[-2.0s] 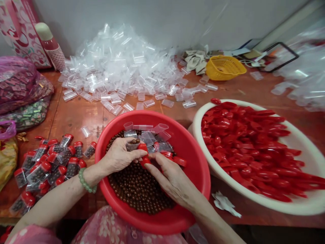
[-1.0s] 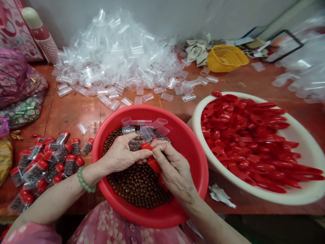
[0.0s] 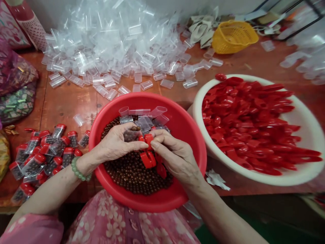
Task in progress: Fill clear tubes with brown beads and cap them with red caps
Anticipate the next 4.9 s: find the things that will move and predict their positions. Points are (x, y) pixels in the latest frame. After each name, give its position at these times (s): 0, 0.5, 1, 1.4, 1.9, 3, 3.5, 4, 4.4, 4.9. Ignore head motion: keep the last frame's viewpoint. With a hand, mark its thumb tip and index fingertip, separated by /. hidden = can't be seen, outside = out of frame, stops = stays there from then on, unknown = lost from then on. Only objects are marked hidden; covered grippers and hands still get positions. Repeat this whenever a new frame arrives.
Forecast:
clear tube with brown beads: (132, 136) (134, 138) (131, 137) (137, 142) (139, 148) (132, 145) (128, 145) (127, 144) (124, 141) (123, 143)
red cap: (149, 139) (156, 135) (149, 146) (152, 142) (151, 142) (139, 141) (133, 139) (130, 137) (125, 135) (126, 137)
red cap: (148, 159) (129, 164) stops
left hand: (154, 148)/(144, 139) (154, 149)/(146, 145) (149, 144)/(143, 142) (155, 149)/(150, 146) (155, 160)/(153, 154) (146, 155)/(146, 155) (147, 157)/(142, 157) (146, 157)/(134, 157) (145, 153)/(136, 149) (144, 158)/(131, 156)
right hand: (152, 142)/(152, 151) (160, 136)/(157, 140) (149, 152)/(149, 141) (162, 140)/(154, 132) (151, 145)/(154, 141) (146, 147)/(138, 144) (136, 143)/(132, 138) (133, 141)/(133, 139) (117, 163)/(122, 131) (125, 152)/(120, 133)

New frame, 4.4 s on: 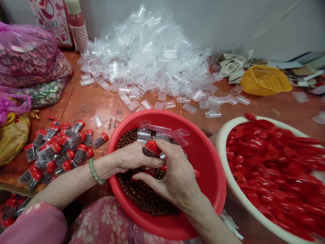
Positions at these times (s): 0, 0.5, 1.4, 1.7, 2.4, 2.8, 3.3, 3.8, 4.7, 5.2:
clear tube with brown beads: (149, 152) (151, 153) (115, 148) hidden hidden hidden hidden hidden hidden hidden
red cap: (152, 146) (155, 148) (117, 139) hidden hidden hidden hidden hidden hidden hidden
clear tube with brown beads: (145, 142) (145, 142) (145, 142) (145, 142) (143, 143) (128, 153) (129, 166) (143, 158) (149, 154) (146, 156)
red cap: (137, 178) (137, 178) (137, 178) (137, 177) (150, 187) (150, 187) (150, 187) (150, 187) (169, 160) (167, 156)
left hand: (174, 170)/(159, 163) (178, 175)/(156, 168) (114, 129)/(122, 144) (79, 126)/(75, 132) (127, 136)/(132, 134) (126, 135)/(132, 135) (126, 136)/(131, 135) (149, 167)/(151, 145) (156, 165)/(158, 157) (154, 165)/(153, 163)
right hand: (135, 171)/(152, 142) (146, 163)/(152, 143) (145, 166)/(141, 146) (140, 179)/(135, 177) (143, 149)/(143, 143) (130, 157)/(128, 160) (129, 176)/(121, 164) (145, 166)/(135, 160) (166, 165)/(162, 171) (171, 155)/(168, 152)

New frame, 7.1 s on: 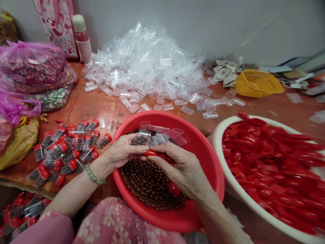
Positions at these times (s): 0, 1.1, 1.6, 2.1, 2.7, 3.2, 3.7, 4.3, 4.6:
clear tube with brown beads: (141, 140) (141, 139) (151, 150) (151, 153) (148, 150) (144, 153) (147, 153) (142, 152) (140, 161)
red cap: (151, 154) (165, 155) (179, 150) (177, 150) (170, 153) (151, 149) (152, 147) (145, 146) (143, 150)
left hand: (153, 149)/(149, 143) (156, 148)/(153, 143) (162, 160)/(165, 154) (158, 160)/(163, 154) (155, 156)/(160, 153) (162, 161)/(164, 159) (156, 160)/(155, 160) (154, 157)/(151, 163) (147, 137)/(151, 160)
right hand: (149, 155)/(147, 152) (159, 157)/(164, 153) (176, 152)/(179, 146) (173, 154)/(177, 147) (168, 158)/(169, 151) (151, 153)/(151, 149) (152, 150)/(155, 147) (138, 158)/(145, 140) (136, 162)/(142, 145)

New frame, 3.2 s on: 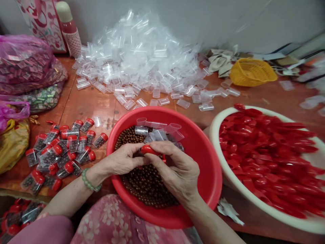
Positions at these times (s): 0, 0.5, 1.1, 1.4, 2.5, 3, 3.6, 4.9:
clear tube with brown beads: (140, 153) (144, 153) (139, 153) (137, 162) (68, 140) hidden hidden hidden
red cap: (148, 150) (149, 146) (142, 146) (140, 150) (72, 135) hidden hidden hidden
clear tube with brown beads: (142, 131) (142, 131) (142, 131) (142, 131) (140, 132) (136, 138) (132, 153) (128, 142)
left hand: (159, 162)/(161, 158) (153, 159)/(153, 160) (151, 159)/(148, 164) (143, 136)/(148, 160) (78, 134)/(75, 129) (116, 152)/(118, 143) (116, 151)/(119, 144) (132, 147)/(134, 140)
right hand: (147, 153)/(148, 149) (148, 150)/(151, 146) (134, 159)/(141, 140) (132, 163)/(138, 145) (141, 136)/(138, 131) (132, 146)/(129, 136) (128, 155)/(132, 155) unknown

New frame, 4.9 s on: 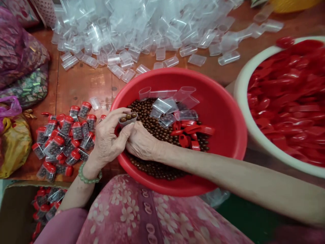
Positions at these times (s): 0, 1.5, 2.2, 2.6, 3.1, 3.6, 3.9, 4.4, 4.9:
clear tube with brown beads: (128, 120) (132, 121) (131, 120) (139, 125) (137, 123) (143, 125) (145, 132) (151, 139) (138, 128)
red cap: hidden hidden hidden hidden hidden (182, 149) (185, 147) (170, 136) (153, 125)
left hand: (133, 125)/(134, 116) (135, 124)/(136, 118) (132, 124)/(134, 118) (142, 129)/(145, 121) (146, 131)/(147, 122) (151, 131)/(151, 122) (163, 139)/(154, 129) (179, 151)/(156, 139) (160, 134)/(155, 124)

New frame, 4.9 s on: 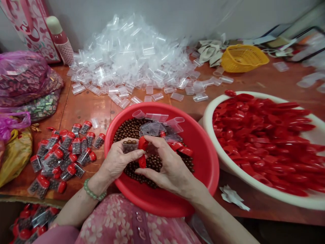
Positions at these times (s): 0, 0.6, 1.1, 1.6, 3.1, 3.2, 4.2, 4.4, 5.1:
clear tube with brown beads: (131, 146) (133, 150) (131, 149) (142, 158) (137, 155) (137, 155) (137, 158) (137, 157) (133, 153)
red cap: (142, 144) (147, 152) (144, 150) (152, 149) (141, 147) (140, 148) (139, 150) (139, 149) (133, 148)
left hand: (147, 152)/(144, 145) (148, 154)/(147, 152) (147, 152)/(147, 149) (157, 165)/(151, 163) (154, 163)/(146, 168) (153, 162)/(144, 166) (153, 174)/(140, 168) (154, 173)/(140, 168) (150, 169)/(146, 160)
right hand: (137, 168)/(143, 138) (147, 156)/(147, 152) (144, 155)/(139, 139) (153, 153)/(148, 145) (144, 151)/(138, 146) (143, 151)/(139, 146) (140, 154)/(137, 151) (140, 153)/(138, 150) (129, 164)/(129, 143)

